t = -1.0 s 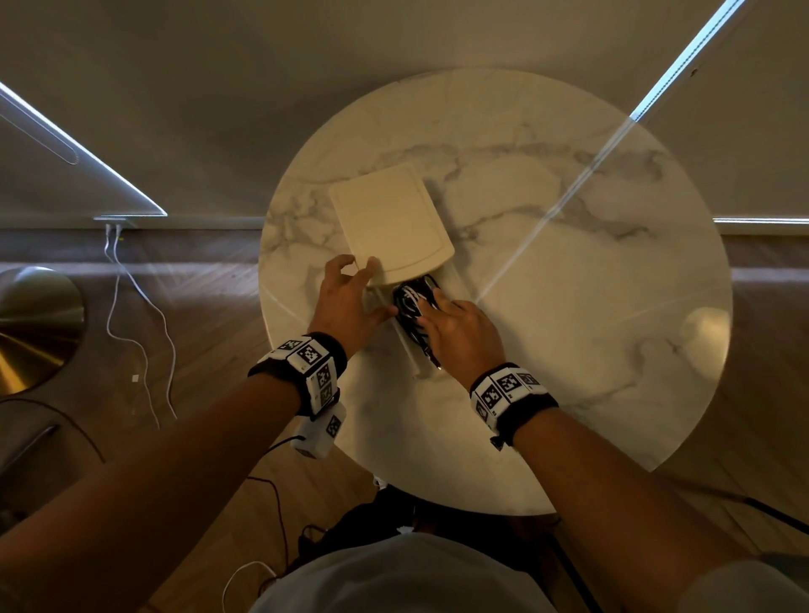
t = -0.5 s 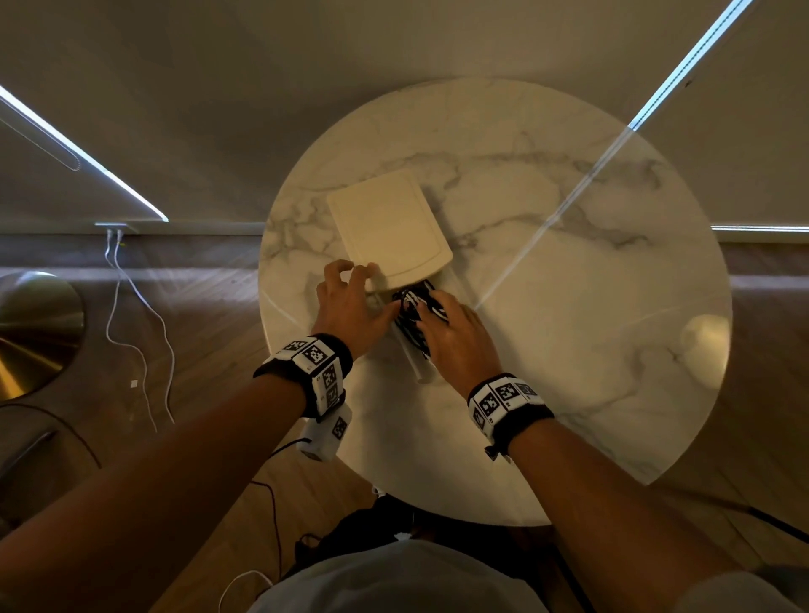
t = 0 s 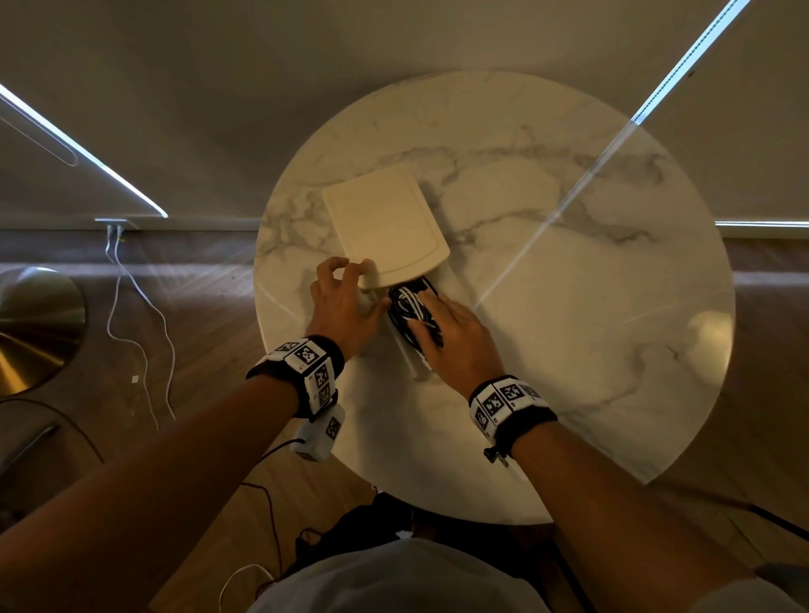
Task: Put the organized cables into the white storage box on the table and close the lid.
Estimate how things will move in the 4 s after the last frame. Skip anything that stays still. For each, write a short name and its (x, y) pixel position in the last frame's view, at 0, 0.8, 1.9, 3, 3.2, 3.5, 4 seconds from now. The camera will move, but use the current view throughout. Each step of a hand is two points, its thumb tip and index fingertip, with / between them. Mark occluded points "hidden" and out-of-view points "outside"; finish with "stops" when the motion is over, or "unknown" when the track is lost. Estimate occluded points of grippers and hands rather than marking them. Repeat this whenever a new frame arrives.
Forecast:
bundle of black and white cables: (413, 311) (408, 303) (408, 303) (401, 289) hidden hidden hidden
clear plastic drawer of the white storage box: (420, 324) (420, 324) (416, 312) (410, 290) (400, 286) (411, 285) hidden
left hand: (386, 300)/(365, 266) (377, 278)/(361, 258) (370, 267)/(341, 237) (371, 267)/(341, 239) (371, 268)/(342, 240) (386, 289)/(343, 234) (370, 294)/(367, 253)
right hand: (415, 324)/(424, 296) (418, 314)/(425, 281) (419, 329)/(418, 307) (431, 299)/(435, 296) (424, 288)/(433, 281) (439, 290)/(449, 241) (432, 277)/(440, 247)

